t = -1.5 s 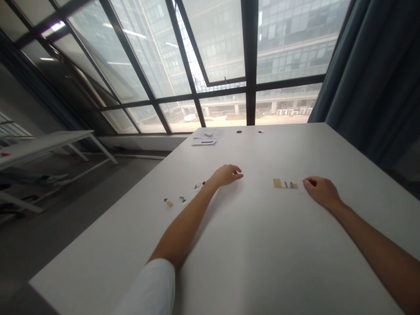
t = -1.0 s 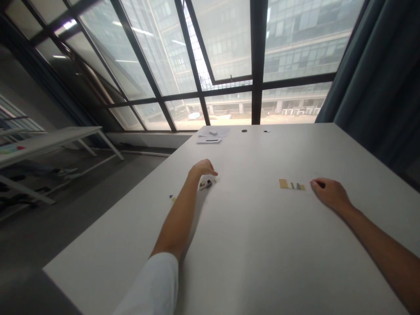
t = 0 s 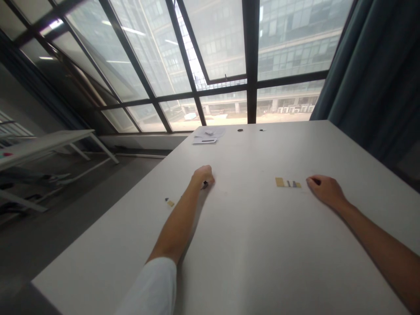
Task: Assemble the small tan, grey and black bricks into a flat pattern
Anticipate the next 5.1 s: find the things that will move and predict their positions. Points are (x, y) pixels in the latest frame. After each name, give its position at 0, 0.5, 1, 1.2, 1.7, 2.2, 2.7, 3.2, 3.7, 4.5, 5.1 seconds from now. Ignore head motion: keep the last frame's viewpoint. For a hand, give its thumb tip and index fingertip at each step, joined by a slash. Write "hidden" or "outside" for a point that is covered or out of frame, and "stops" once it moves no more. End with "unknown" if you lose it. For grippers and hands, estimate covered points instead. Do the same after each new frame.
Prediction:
small narrow tan brick: (226, 180) (238, 177) (259, 197) (262, 197) (265, 197) (267, 198) (271, 199) (270, 199) (270, 199) (272, 196) (272, 196)
left hand: (212, 183)/(211, 179) (237, 179)/(236, 177) (260, 202)/(259, 198) (263, 202)/(262, 198) (265, 202)/(265, 197) (266, 202)/(267, 199) (269, 203)/(270, 199) (270, 203)/(269, 198) (270, 203)/(270, 199) (269, 201)/(270, 196) (271, 201)/(270, 195)
right hand: (309, 180)/(308, 182) (309, 178)/(307, 181) (309, 178)/(306, 180) (309, 177)/(306, 181) (305, 177)/(301, 178) (275, 199)/(273, 198) (272, 202)/(273, 202) (271, 202)/(272, 201) (273, 202)/(271, 201) (275, 200)/(273, 199) (275, 199)/(272, 197)

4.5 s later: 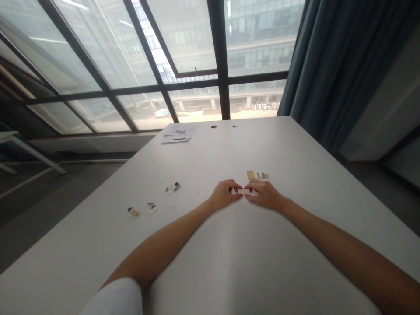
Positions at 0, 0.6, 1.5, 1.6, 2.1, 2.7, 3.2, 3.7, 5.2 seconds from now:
small narrow tan brick: (243, 191) (244, 190) (244, 190) (244, 190) (244, 190) (248, 187) (276, 163) (276, 171) (269, 175)
right hand: (247, 194)/(245, 193) (247, 193)/(245, 191) (247, 193)/(245, 190) (247, 193)/(245, 190) (247, 193)/(246, 190) (250, 189)/(248, 187) (274, 164)/(274, 163) (277, 172)/(276, 171) (270, 175)/(268, 174)

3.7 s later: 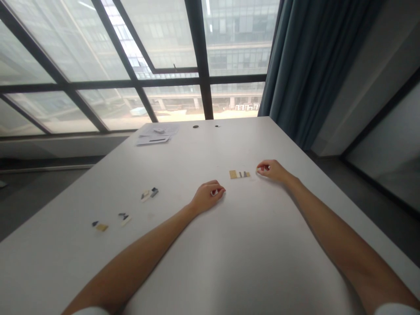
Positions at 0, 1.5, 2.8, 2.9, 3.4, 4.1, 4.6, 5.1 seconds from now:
small narrow tan brick: (258, 170) (252, 174) stops
right hand: (259, 171)/(258, 170) (252, 174)/(251, 173) (252, 175)/(250, 173) (252, 175)/(250, 173) (252, 175)/(250, 173) (252, 175)/(251, 173) (265, 161)/(262, 162) (266, 165)/(265, 169)

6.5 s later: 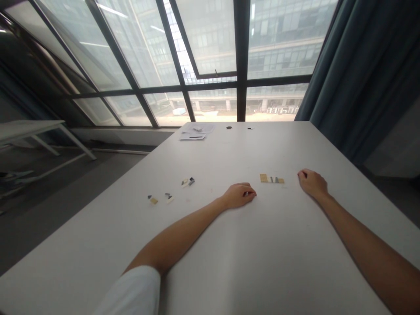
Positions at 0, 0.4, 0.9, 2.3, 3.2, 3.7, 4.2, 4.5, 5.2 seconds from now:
wider tan rectangular brick: (154, 200) (154, 200) (154, 200) (157, 202) (252, 196) (263, 190) stops
left hand: (254, 195)/(256, 197) (255, 196)/(256, 197) (248, 198)/(252, 195) (163, 201)/(160, 200) (251, 201)/(253, 194) (260, 194)/(262, 188) stops

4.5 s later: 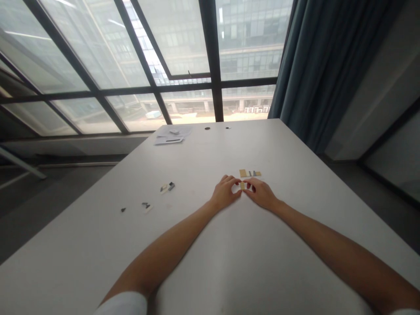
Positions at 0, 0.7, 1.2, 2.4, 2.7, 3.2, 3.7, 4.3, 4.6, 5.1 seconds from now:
right hand: (245, 190)/(242, 183) (244, 190)/(242, 184) (245, 190)/(242, 184) (244, 190)/(242, 185) (244, 190)/(242, 185) (243, 190)/(242, 186) (244, 190)/(245, 189) (244, 187)/(245, 188) (245, 185)/(247, 186) (246, 188)/(247, 193)

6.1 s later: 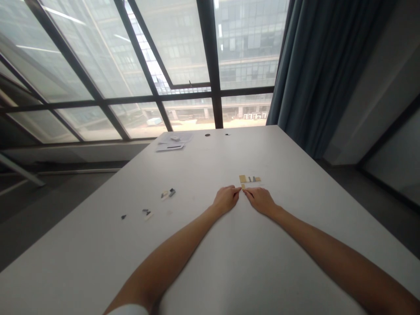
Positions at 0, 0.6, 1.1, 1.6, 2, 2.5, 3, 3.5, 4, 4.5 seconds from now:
left hand: (238, 193)/(243, 192) (239, 193)/(242, 192) (239, 192)/(242, 191) (240, 202)/(241, 206) (241, 202)/(241, 205) (241, 202)/(242, 205) (241, 202)/(241, 205) (241, 201)/(241, 205) (231, 192)/(233, 195) (177, 192)/(176, 191)
right hand: (245, 191)/(245, 195) (245, 191)/(245, 194) (245, 191)/(244, 194) (247, 199)/(248, 203) stops

